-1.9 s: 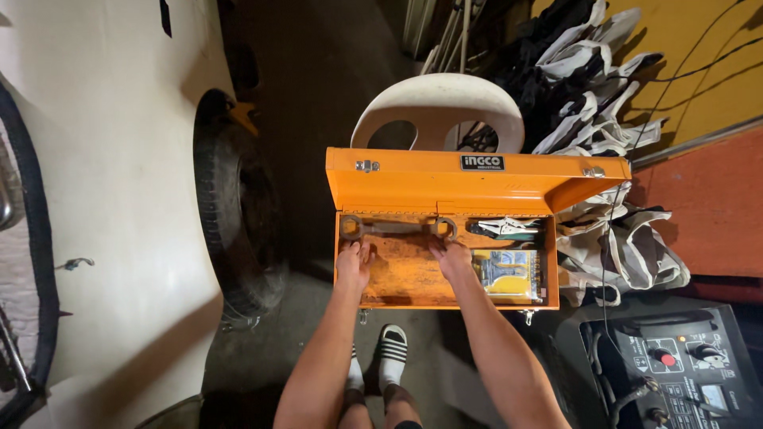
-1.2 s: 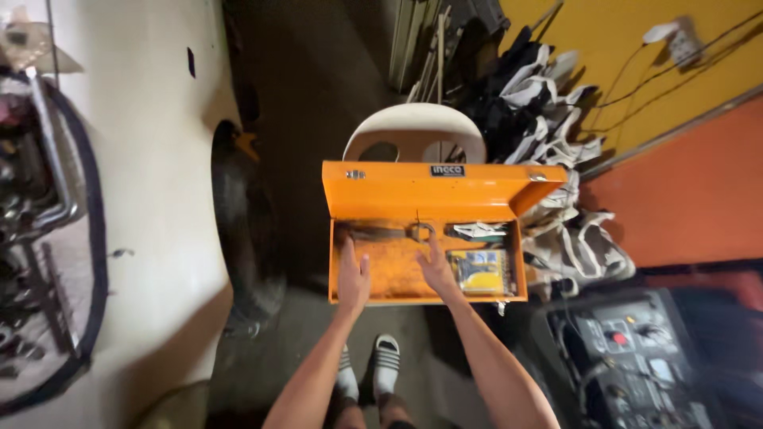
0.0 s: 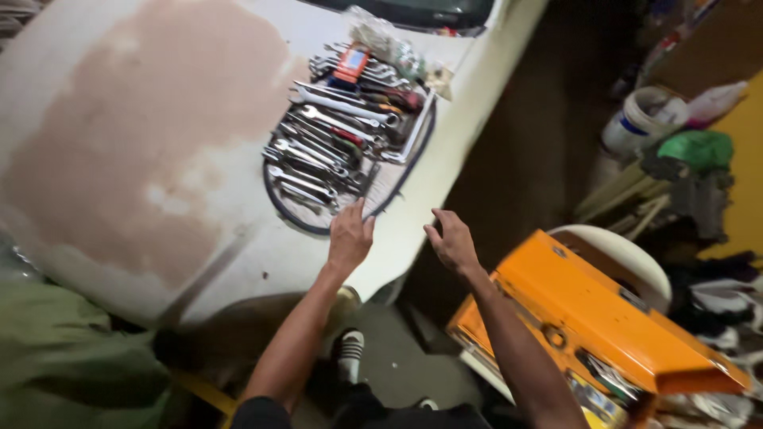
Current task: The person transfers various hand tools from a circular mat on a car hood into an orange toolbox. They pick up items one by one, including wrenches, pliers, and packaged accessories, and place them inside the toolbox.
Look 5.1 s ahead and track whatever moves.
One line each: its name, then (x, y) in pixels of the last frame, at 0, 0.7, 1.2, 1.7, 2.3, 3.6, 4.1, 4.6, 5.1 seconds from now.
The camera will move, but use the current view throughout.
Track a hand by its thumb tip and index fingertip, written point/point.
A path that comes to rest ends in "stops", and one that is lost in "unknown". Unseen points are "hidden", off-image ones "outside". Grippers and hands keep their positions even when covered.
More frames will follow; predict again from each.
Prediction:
large silver combination wrench: (343, 107) (343, 107) (344, 123) (343, 131) (401, 174) (537, 291) (524, 301) (520, 295) (522, 291)
left hand: (372, 218)/(361, 198) (294, 115)/(295, 109) (296, 115)/(295, 113) (293, 124)/(296, 123) (348, 152)/(357, 150) (481, 258)/(488, 261) (483, 280)/(486, 275) stops
right hand: (426, 227)/(434, 211) (374, 140)/(381, 135) (392, 138)/(403, 132) (397, 140)/(404, 133) (464, 209)/(466, 202) (596, 342)/(598, 334) (572, 334)/(573, 332) (560, 325)/(562, 324) (554, 321)/(565, 317)

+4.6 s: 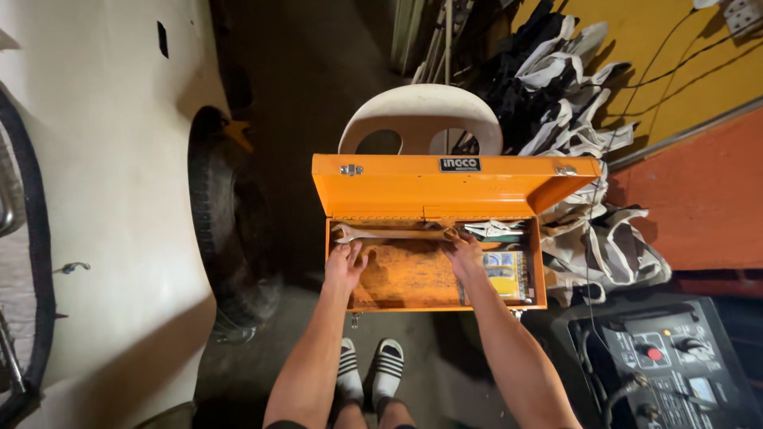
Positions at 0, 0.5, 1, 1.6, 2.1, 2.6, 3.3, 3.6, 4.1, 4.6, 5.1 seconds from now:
medium silver combination wrench: outside outside outside outside outside outside outside outside outside outside (119, 294)
left hand: (347, 246)/(347, 239) (351, 238)/(351, 231) (356, 248)/(344, 231) (267, 317)/(223, 281) outside outside outside outside outside outside (44, 306)/(55, 279)
right hand: (454, 233)/(456, 228) (446, 232)/(455, 215) (433, 255)/(448, 230) (346, 305)/(365, 251) (164, 408)/(145, 350) outside outside outside outside outside (229, 286)/(235, 257)

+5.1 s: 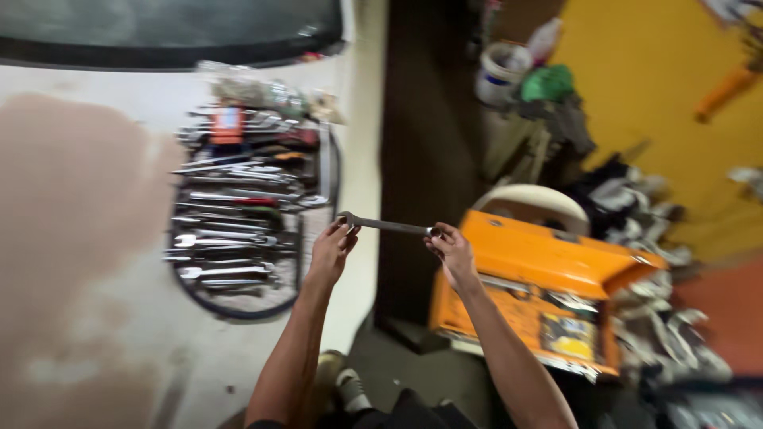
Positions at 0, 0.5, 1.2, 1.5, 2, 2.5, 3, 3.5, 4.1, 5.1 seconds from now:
medium silver combination wrench: (389, 225) (488, 256) (483, 287) (476, 283) (467, 280) (467, 277) (469, 274) (478, 288) stops
left hand: (344, 226)/(344, 217) (441, 252)/(440, 244) (446, 279)/(446, 278) (448, 280)/(448, 276) (446, 282)/(439, 276) (447, 281)/(439, 274) (447, 280)/(443, 276) (464, 259)/(450, 239) (396, 271)/(377, 252) (219, 247)/(219, 240)
right hand: (435, 238)/(437, 226) (534, 273)/(536, 265) (518, 296)/(519, 292) (508, 288)/(510, 285) (497, 283)/(500, 281) (497, 286)/(500, 283) (499, 284)/(499, 278) (496, 274)/(506, 250) (456, 260)/(455, 231) (296, 234)/(294, 224)

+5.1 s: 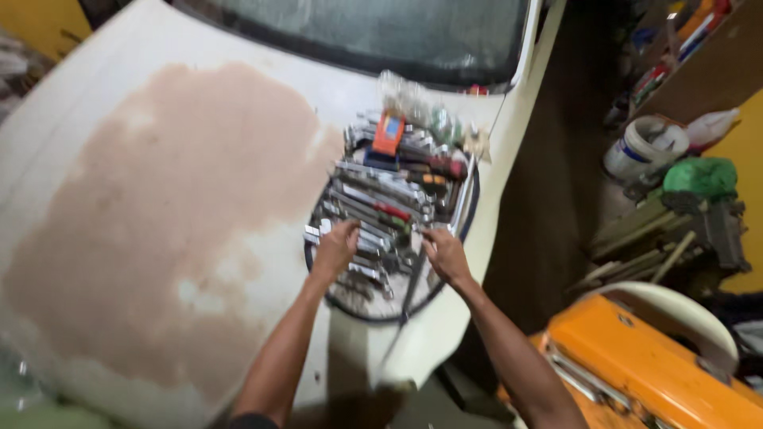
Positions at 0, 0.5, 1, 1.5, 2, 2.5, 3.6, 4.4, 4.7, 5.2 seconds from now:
long dark combination wrench: (379, 203) (379, 203) (373, 197) (376, 205) (444, 230) (535, 276) (588, 371) (572, 346) (573, 344) (577, 336)
left hand: (357, 230)/(357, 223) (356, 219)/(359, 212) (355, 213)/(362, 204) (355, 200)/(367, 196) (392, 204)/(405, 204) (490, 240)/(489, 241) (542, 344)/(540, 342) (533, 335)/(535, 329) (541, 332)/(540, 324) (541, 326)/(538, 319)
right hand: (423, 242)/(423, 232) (411, 214)/(410, 207) (407, 204)/(411, 200) (399, 222)/(398, 221) (493, 256)/(498, 248) (605, 305)/(597, 295) (649, 407)/(645, 400) (614, 368)/(614, 365) (611, 368)/(610, 365) (616, 364)/(620, 358)

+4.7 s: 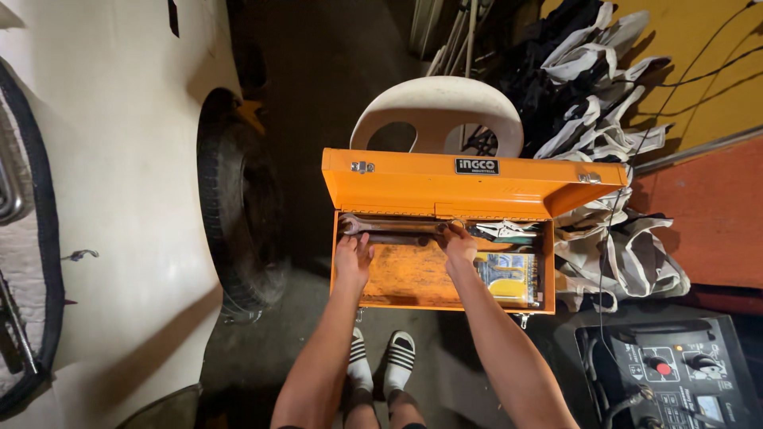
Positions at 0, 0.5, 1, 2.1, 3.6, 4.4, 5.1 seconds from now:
long dark combination wrench: (398, 226) (396, 219) (382, 235) stops
left hand: (355, 238)/(354, 227) (349, 233)/(349, 222) (359, 269)/(339, 239) outside outside outside outside
right hand: (446, 228)/(447, 223) (444, 228)/(450, 215) (428, 260)/(441, 233) (251, 385)/(244, 329) outside outside (13, 375)/outside

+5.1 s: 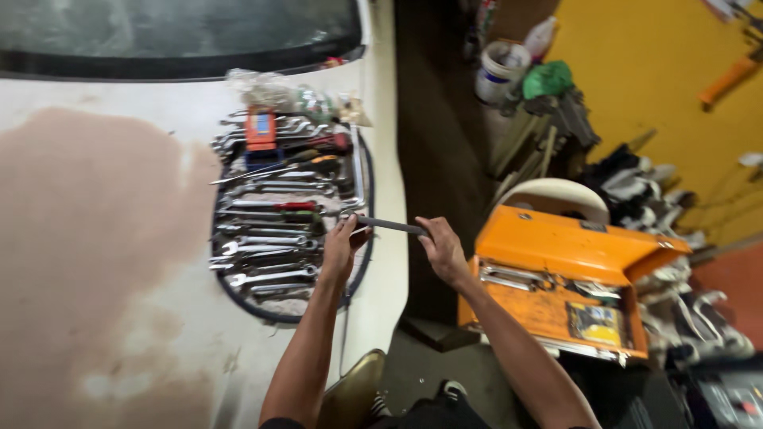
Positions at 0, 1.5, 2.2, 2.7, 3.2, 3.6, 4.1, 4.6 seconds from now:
short gray steel wrench: (389, 225) (505, 284) (487, 278) (486, 275) (485, 280) (485, 280) (485, 280) hidden
left hand: (351, 218)/(361, 218) (475, 281)/(474, 278) (470, 281)/(462, 275) (472, 280)/(460, 271) (480, 276)/(472, 267) (506, 242)/(495, 230) (442, 249)/(435, 241) (336, 274)/(333, 280)
right hand: (420, 236)/(418, 218) (540, 286)/(538, 286) (517, 279)/(511, 277) (515, 280)/(513, 279) (520, 277)/(521, 270) (536, 244)/(537, 228) (511, 237)/(507, 219) (402, 263)/(394, 250)

